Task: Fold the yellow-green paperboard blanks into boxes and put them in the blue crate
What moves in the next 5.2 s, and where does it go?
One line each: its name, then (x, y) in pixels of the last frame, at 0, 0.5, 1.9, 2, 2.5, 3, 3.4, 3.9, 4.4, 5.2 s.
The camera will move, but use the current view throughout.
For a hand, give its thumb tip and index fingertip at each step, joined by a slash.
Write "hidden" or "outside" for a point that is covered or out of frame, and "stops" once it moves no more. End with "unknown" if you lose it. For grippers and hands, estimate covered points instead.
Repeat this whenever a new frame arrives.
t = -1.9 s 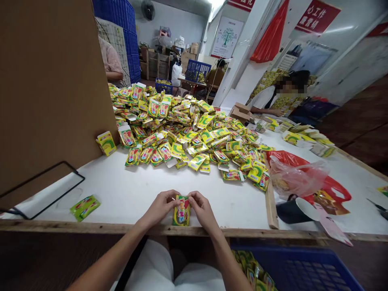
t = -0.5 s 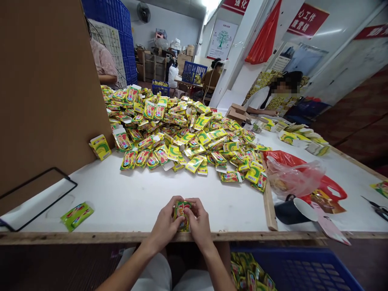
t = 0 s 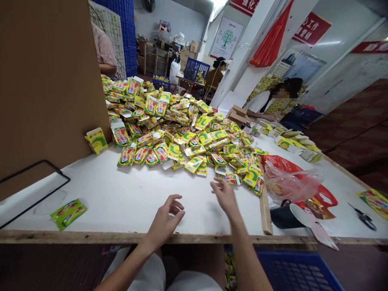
yellow-green paperboard box: (194, 164) (182, 192) (181, 220) (182, 221) (181, 220) hidden hidden hidden hidden hidden
yellow-green paperboard box: (174, 151) (174, 151) (174, 151) (174, 151) (174, 151) (174, 151) (175, 190) (176, 216) (176, 219) (223, 245)
left hand: (183, 210)/(182, 199) (178, 202)/(173, 191) (181, 207)/(183, 203) (183, 206)/(184, 206) (181, 208)/(185, 206) (177, 206)/(179, 204) (169, 202)/(161, 188) (179, 207)/(180, 204) (180, 202)/(181, 200) (175, 204)/(175, 194)
right hand: (213, 183)/(215, 182) (184, 198)/(184, 187) (188, 204)/(184, 203) (189, 205)/(185, 205) (186, 206)/(184, 206) (185, 181)/(180, 172) (186, 186)/(181, 177) (185, 203)/(183, 204) (184, 201)/(182, 200) (213, 214)/(212, 220)

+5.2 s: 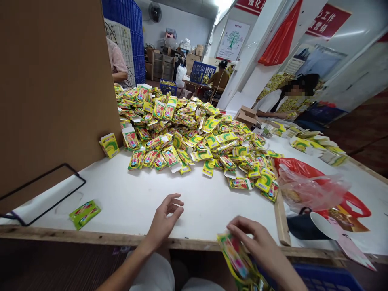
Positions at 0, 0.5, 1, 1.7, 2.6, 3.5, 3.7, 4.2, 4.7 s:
yellow-green paperboard box: (185, 169) (182, 168) (185, 217) (186, 225) hidden hidden hidden hidden hidden
yellow-green paperboard box: (209, 168) (209, 168) (209, 168) (209, 168) (209, 168) (186, 211) (186, 220) (186, 221) (192, 239)
left hand: (184, 208)/(184, 198) (175, 204)/(173, 197) (185, 214)/(185, 201) (189, 211)/(190, 211) (187, 209)/(187, 208) (188, 216)/(186, 196) (189, 216)/(191, 206) (187, 212)/(188, 203) (184, 244)/(186, 228)
right hand: (223, 221)/(222, 227) (179, 169)/(177, 162) (191, 203)/(189, 199) (194, 211)/(191, 211) (227, 201)/(226, 201) (196, 210)/(198, 199) (196, 211)/(196, 202) (195, 210)/(192, 207) (207, 235)/(205, 238)

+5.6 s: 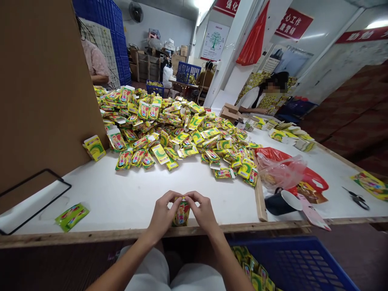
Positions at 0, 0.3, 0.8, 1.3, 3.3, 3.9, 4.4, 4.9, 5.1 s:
yellow-green paperboard box: (181, 212) (180, 213) (219, 227) hidden hidden hidden hidden hidden hidden
yellow-green paperboard box: (223, 173) (223, 173) (223, 173) (221, 172) (217, 215) hidden hidden hidden hidden
yellow-green paperboard box: hidden hidden hidden hidden hidden hidden hidden (195, 198) (189, 207)
yellow-green paperboard box: (138, 158) (138, 158) (138, 158) (138, 158) (138, 158) (142, 161) (172, 166) (160, 181) (160, 181)
yellow-green paperboard box: (148, 160) (148, 160) (148, 160) (148, 160) (148, 160) (154, 167) (178, 191) stops
yellow-green paperboard box: (160, 154) (160, 154) (160, 154) (160, 154) (160, 154) (167, 159) (196, 179) stops
left hand: (182, 199)/(184, 200) (180, 208)/(183, 203) (181, 209)/(177, 191) (177, 204)/(178, 202) (174, 198)/(173, 186) (160, 156)/(154, 144) (175, 166)/(172, 163) (194, 212)/(197, 193) (187, 208)/(187, 191)
right hand: (186, 198)/(183, 199) (186, 205)/(184, 203) (217, 215)/(214, 210) (226, 171)/(228, 175) (217, 204)/(212, 205) (202, 206)/(199, 209) (199, 199)/(197, 199) (194, 201)/(192, 196) (194, 207)/(195, 197)

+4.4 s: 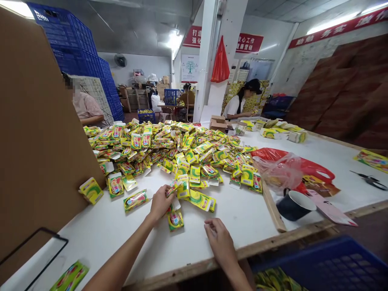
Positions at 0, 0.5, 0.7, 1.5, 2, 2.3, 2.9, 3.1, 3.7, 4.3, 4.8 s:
yellow-green paperboard box: hidden (201, 224) (197, 237) (197, 243) (197, 244) (197, 242) hidden hidden hidden hidden hidden
yellow-green paperboard box: (173, 192) (163, 212) (163, 212) (163, 212) (163, 212) (163, 212) (165, 214) (175, 228) (192, 246) stops
left hand: (176, 191)/(173, 188) (204, 243)/(202, 218) (196, 238)/(192, 218) (196, 231)/(200, 227) (195, 227)/(196, 224) (194, 227)/(196, 226) (171, 221)/(166, 202) (178, 228)/(169, 215) (188, 232)/(189, 224) (192, 230)/(192, 226) (192, 238)/(194, 233)
right hand: (207, 224)/(205, 225) (200, 229)/(198, 223) (202, 236)/(202, 223) (202, 228)/(199, 223) (199, 224)/(197, 225) (198, 224)/(198, 228) (244, 244)/(239, 242) (202, 236)/(199, 230) (197, 226)/(193, 222) (196, 228)/(193, 226) (195, 232)/(193, 232)

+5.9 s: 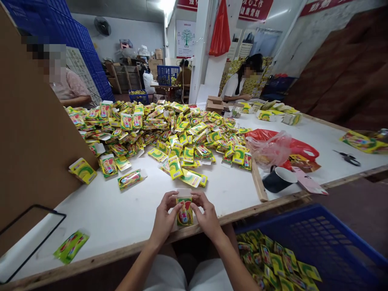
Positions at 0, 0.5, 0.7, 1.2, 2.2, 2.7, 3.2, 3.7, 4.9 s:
yellow-green paperboard box: (130, 179) (130, 179) (130, 179) (130, 179) (149, 185) (182, 211) (177, 213) (176, 212) (183, 211)
left hand: (181, 202)/(179, 193) (181, 202)/(184, 201) (181, 204)/(183, 198) (182, 201)/(184, 200) (155, 189)/(148, 175) (179, 208)/(177, 199) (176, 203)/(176, 197) (177, 198)/(178, 199) (181, 202)/(174, 194)
right hand: (193, 203)/(191, 193) (185, 198)/(184, 200) (187, 200)/(184, 197) (187, 198)/(185, 200) unknown

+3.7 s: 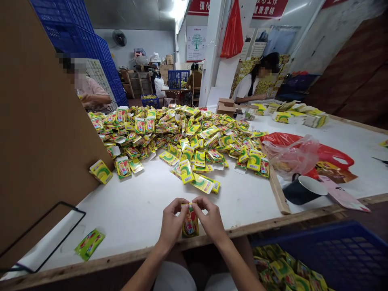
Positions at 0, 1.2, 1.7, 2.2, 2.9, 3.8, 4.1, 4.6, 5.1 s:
yellow-green paperboard box: (190, 220) (197, 218) (194, 219) (195, 222) stops
left hand: (189, 204)/(190, 205) (194, 209)/(187, 200) (195, 212)/(187, 201) (197, 215)/(187, 202) (193, 212)/(189, 203) (194, 207)/(196, 206) (199, 209)/(198, 206) (199, 206)/(201, 206) (197, 214)/(199, 207)
right hand: (193, 203)/(192, 204) (197, 207)/(197, 199) (196, 203)/(198, 207) (199, 204)/(201, 209) (197, 206)/(197, 202) (203, 202)/(205, 209) (202, 205)/(206, 210) (203, 204)/(205, 207) (206, 211)/(203, 207)

